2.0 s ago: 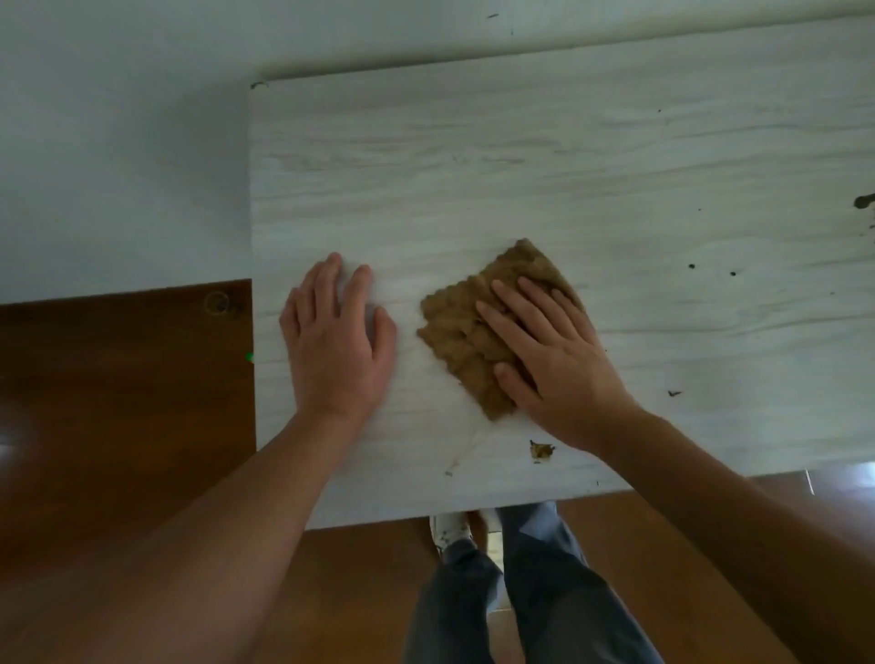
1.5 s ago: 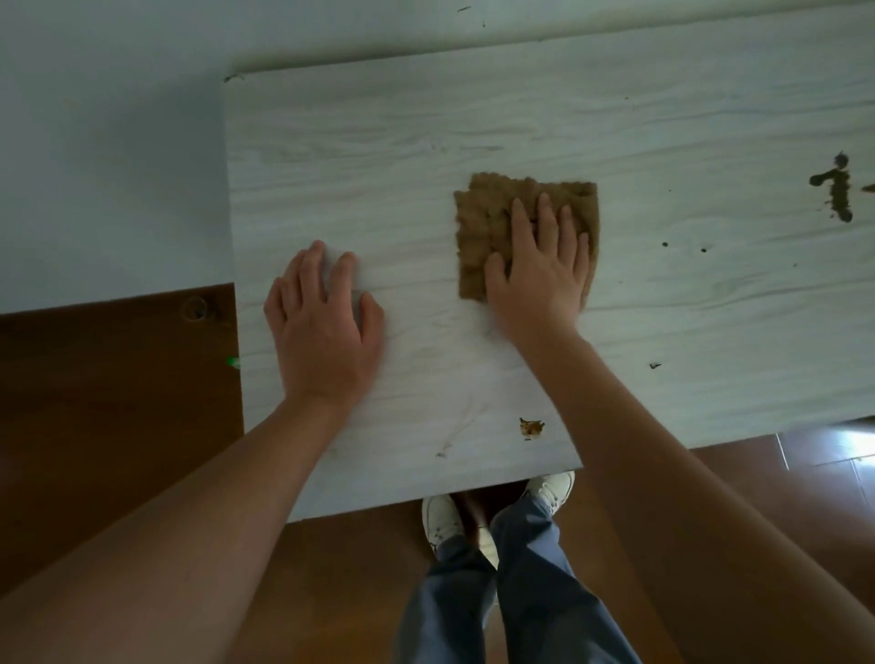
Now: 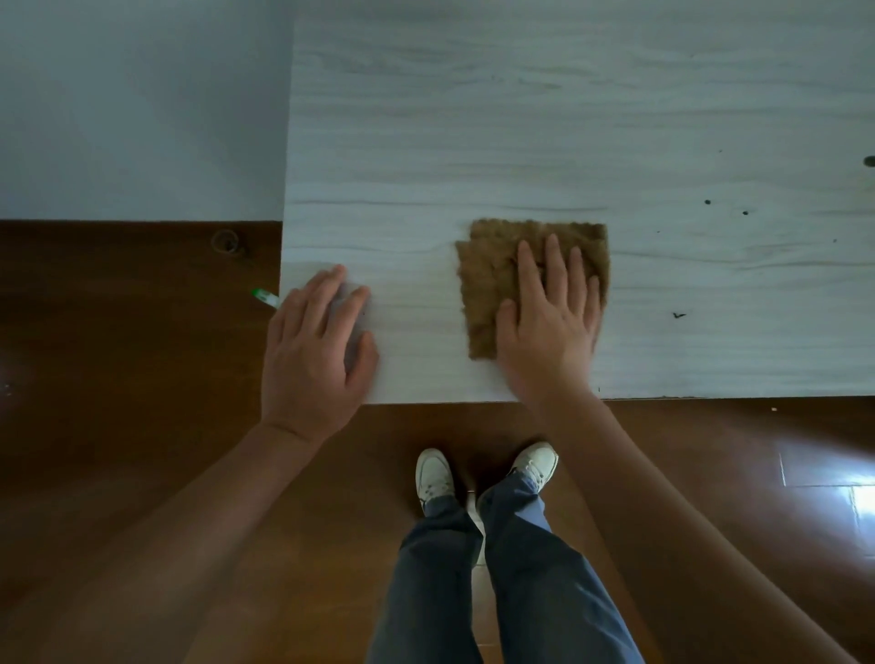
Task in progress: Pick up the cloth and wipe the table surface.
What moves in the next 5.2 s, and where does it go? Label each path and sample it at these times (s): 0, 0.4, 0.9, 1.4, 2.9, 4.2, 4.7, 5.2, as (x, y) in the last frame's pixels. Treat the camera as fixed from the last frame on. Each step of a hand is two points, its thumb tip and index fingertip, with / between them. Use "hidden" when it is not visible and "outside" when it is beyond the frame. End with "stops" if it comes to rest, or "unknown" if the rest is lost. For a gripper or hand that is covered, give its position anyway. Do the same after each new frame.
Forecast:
brown cleaning cloth: (533, 289) (511, 351) (556, 326) (635, 362) (669, 239) (660, 32) (666, 39) (686, 123)
left hand: (362, 328)/(352, 286) (365, 330)/(355, 288) (365, 332)/(355, 290) (532, 291)/(512, 256) (570, 254)/(541, 221) (564, 257)/(539, 227) stops
right hand: (510, 296)/(532, 242) (507, 379)/(508, 322) (540, 340)/(553, 284) (645, 393)/(622, 343) (667, 267)/(637, 226) (645, 51)/(642, 12) (673, 57)/(660, 17) (687, 146)/(672, 105)

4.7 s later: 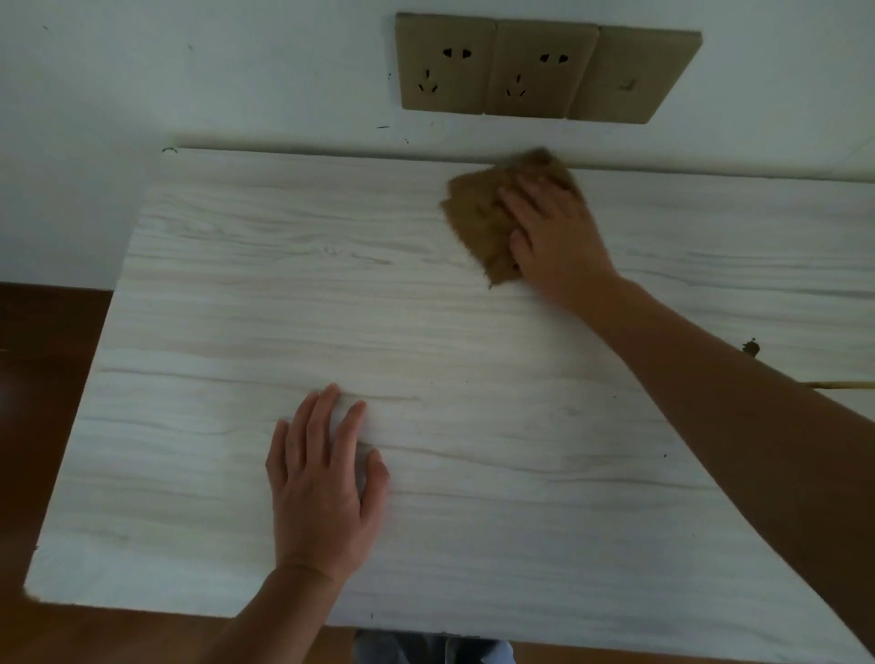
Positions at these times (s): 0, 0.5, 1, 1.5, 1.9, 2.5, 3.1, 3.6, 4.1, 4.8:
brown cleaning cloth: (513, 216) (516, 310) (603, 213) (602, 428) (620, 295) (564, 518) (459, 398) (507, 525) (368, 558) (437, 584)
left hand: (367, 450)/(353, 406) (367, 451)/(352, 407) (367, 454)/(351, 407) (371, 457)/(352, 410) (368, 456)/(350, 408) (368, 454)/(352, 408) (370, 453)/(355, 406) (353, 473)/(348, 421) (248, 526)/(248, 466) (244, 522)/(244, 466)
right hand: (517, 235)/(509, 193) (513, 336)/(506, 288) (595, 231)/(606, 189) (587, 456)/(600, 395) (605, 316)/(620, 267) (548, 551)/(558, 480) (444, 432)/(449, 374) (494, 551)/(509, 482) (351, 591)/(362, 521) (425, 620)/(423, 545)

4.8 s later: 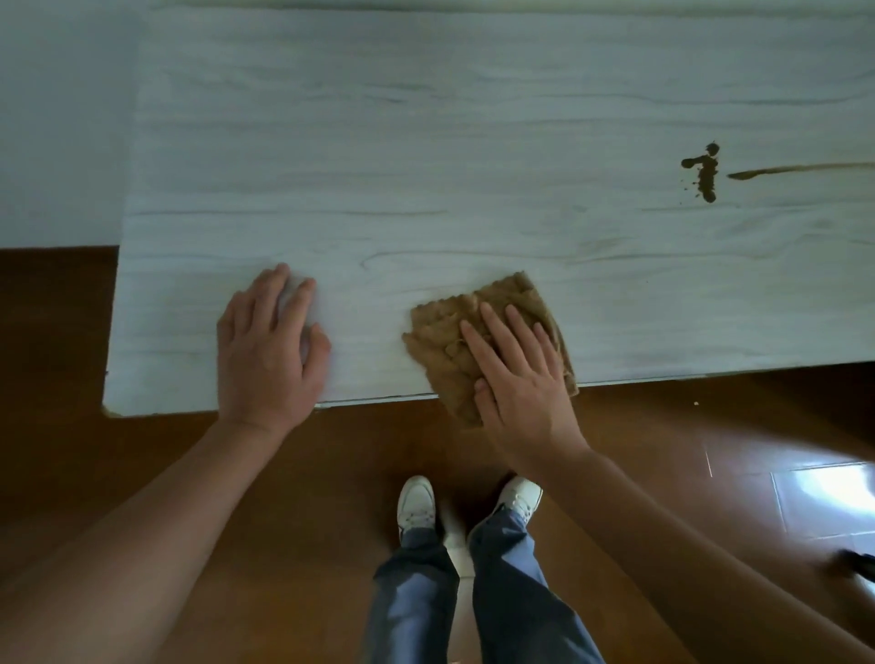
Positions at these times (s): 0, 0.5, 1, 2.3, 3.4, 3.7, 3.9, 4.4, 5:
brown cleaning cloth: (489, 348) (420, 290) (652, 247) (706, 176) (713, 51) (606, 104) (681, 100) (598, 80) (705, 48)
left hand: (310, 322)/(298, 283) (312, 325)/(301, 282) (504, 256)/(475, 221) (590, 215)/(554, 184) (584, 223)/(553, 190) stops
right hand: (484, 377)/(472, 322) (411, 310)/(401, 263) (640, 261)/(636, 214) (718, 192)/(693, 159) (692, 61)/(706, 29) (608, 124)/(591, 91) (689, 117)/(674, 86) (590, 102)/(576, 62) (686, 63)/(695, 28)

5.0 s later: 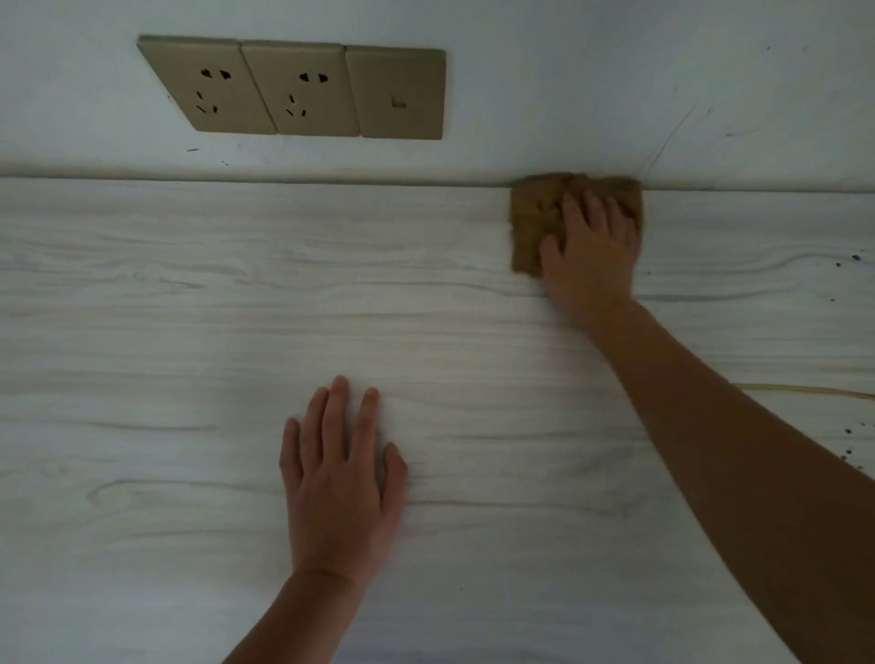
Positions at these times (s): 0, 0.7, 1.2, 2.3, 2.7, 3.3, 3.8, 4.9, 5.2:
brown cleaning cloth: (574, 226) (504, 224) (481, 241) (715, 233) (710, 402) (737, 398) (763, 289) (835, 386) (817, 325)
left hand: (381, 446)/(361, 394) (383, 449)/(365, 395) (384, 447)/(361, 395) (593, 425)/(561, 378) (595, 423)/(559, 375) (597, 423)/(560, 374) (598, 425)/(561, 376) (733, 376)/(689, 324) (727, 372)/(694, 321)
right hand: (550, 243)/(567, 201) (478, 242)/(497, 197) (478, 262)/(472, 221) (706, 250)/(705, 206) (731, 429)/(688, 383) (739, 434)/(707, 382) (748, 309)/(745, 263) (856, 415)/(817, 366) (812, 351)/(794, 301)

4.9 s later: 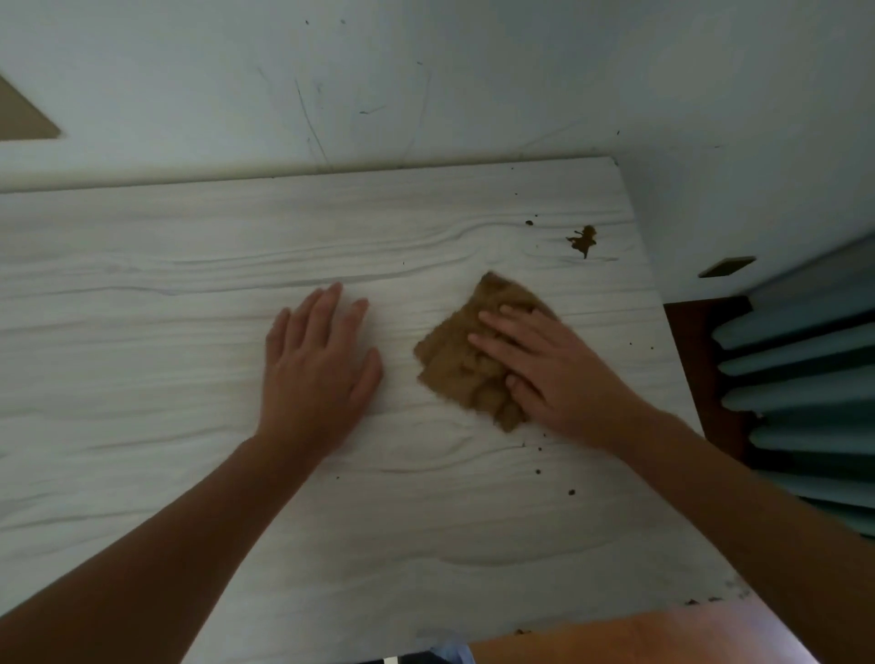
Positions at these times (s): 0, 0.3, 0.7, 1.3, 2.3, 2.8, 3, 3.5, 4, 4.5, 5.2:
brown cleaning cloth: (492, 349) (480, 292) (484, 207) (518, 200) (556, 271) (591, 210) (604, 318) (597, 225) (596, 461) (605, 274) (612, 284)
right hand: (510, 374)/(478, 331) (472, 317)/(463, 271) (485, 229)/(478, 191) (531, 219)/(519, 182) (564, 299)/(553, 257) (587, 225)/(595, 187) (599, 348)/(602, 298) (598, 240)/(609, 203) (587, 497)/(584, 433) (606, 292)/(618, 251) (603, 305)/(619, 263)

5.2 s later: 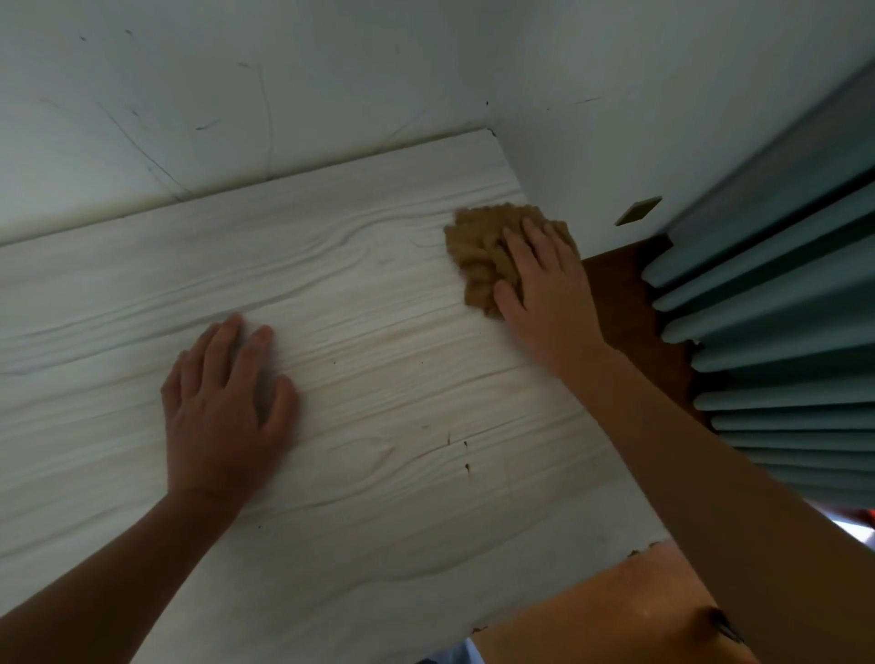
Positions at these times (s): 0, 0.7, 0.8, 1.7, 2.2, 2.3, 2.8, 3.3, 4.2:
brown cleaning cloth: (510, 259) (476, 294) (478, 256) (399, 244) (471, 187) (424, 208) (460, 329) (363, 418) (523, 382)
left hand: (280, 381)/(257, 333) (279, 380)/(256, 333) (280, 380)/(257, 333) (280, 379)/(258, 332) (279, 379)/(257, 332) (279, 379)/(258, 332) (278, 381)/(257, 334) (262, 388)/(255, 343) (418, 481)/(378, 419)
right hand: (505, 282)/(513, 236) (491, 318)/(487, 275) (491, 275)/(492, 236) (385, 283)/(389, 247) (449, 209)/(461, 173) (409, 237)/(414, 197) (457, 367)/(455, 319) (362, 462)/(358, 410) (536, 420)/(520, 375)

